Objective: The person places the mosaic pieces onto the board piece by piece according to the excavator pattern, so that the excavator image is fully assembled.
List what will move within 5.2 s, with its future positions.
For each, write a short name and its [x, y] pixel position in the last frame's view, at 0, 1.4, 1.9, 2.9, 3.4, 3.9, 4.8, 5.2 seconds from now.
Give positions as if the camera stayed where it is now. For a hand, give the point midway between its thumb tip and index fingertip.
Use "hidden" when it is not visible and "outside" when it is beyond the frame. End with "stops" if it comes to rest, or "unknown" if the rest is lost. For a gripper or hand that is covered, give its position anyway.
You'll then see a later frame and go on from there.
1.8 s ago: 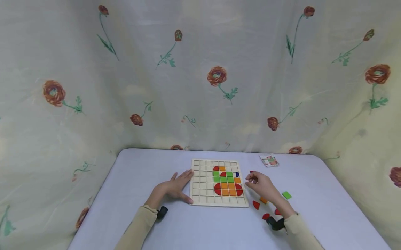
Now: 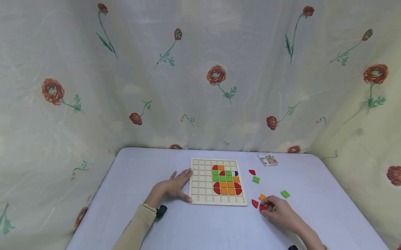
red quarter-circle tile: [263, 208] [227, 167] stops
orange square tile: [285, 207] [285, 207] [285, 207] [283, 206] [283, 205] [285, 206] [228, 177] [212, 173]
right hand: [260, 203] [230, 164] [232, 164] [282, 200] [282, 200] [285, 201] [231, 175] [215, 170]

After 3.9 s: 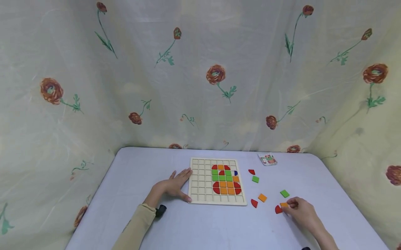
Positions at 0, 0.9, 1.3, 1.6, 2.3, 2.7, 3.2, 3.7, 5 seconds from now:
orange square tile: [284, 206] [228, 177] [211, 173] stops
green square tile: [256, 179] [256, 179] [256, 179] [256, 179] [256, 179] [256, 179] [256, 179] [255, 180] [203, 172]
right hand: [284, 201] [230, 174] [214, 170] [212, 170] [212, 169] [231, 169] [255, 175] [255, 176] [206, 169]

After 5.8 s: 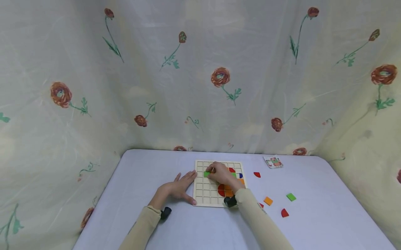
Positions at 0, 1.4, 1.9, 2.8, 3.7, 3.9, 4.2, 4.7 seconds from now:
red quarter-circle tile: [284, 213] [284, 213] [284, 213] [284, 213] [252, 198] [232, 186] [211, 175] [200, 174]
right hand: [210, 171] [210, 171] [211, 170] [280, 207] [253, 193] [234, 184] [214, 173] [205, 170]

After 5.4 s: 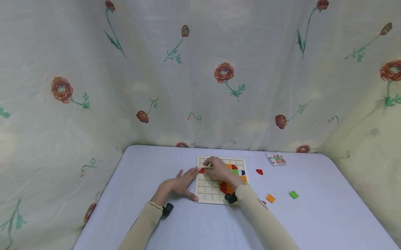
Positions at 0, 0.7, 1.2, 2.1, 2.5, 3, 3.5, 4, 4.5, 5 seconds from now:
green square tile: [294, 194] [294, 194] [294, 195] [232, 183] [207, 180] [202, 176] stops
right hand: [208, 166] [260, 189] [293, 191] [236, 180] [210, 176] [206, 173] [207, 172] [237, 181] [270, 192] [272, 194]

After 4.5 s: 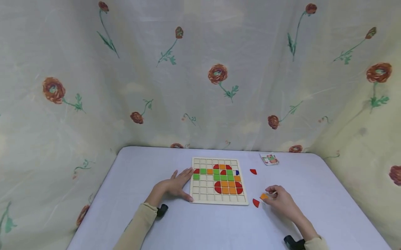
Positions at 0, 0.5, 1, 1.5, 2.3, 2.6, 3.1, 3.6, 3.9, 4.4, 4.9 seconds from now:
orange square tile: [264, 197] [264, 196] [248, 189] [205, 186] [196, 183] stops
red quarter-circle tile: [254, 171] [254, 171] [254, 171] [254, 171] [254, 171] [254, 171] [254, 171] [254, 171] [254, 171] [231, 177] [198, 190]
right hand: [264, 191] [265, 193] [249, 187] [209, 182] [200, 178] [200, 178] [221, 170] [253, 168] [253, 170] [232, 175] [201, 186]

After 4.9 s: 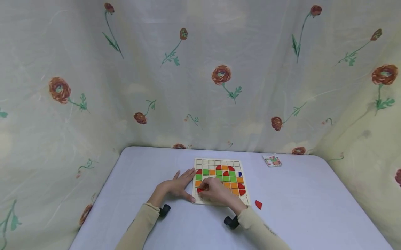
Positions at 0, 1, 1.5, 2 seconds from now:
right hand: [203, 187] [209, 186] [252, 198] [262, 201]

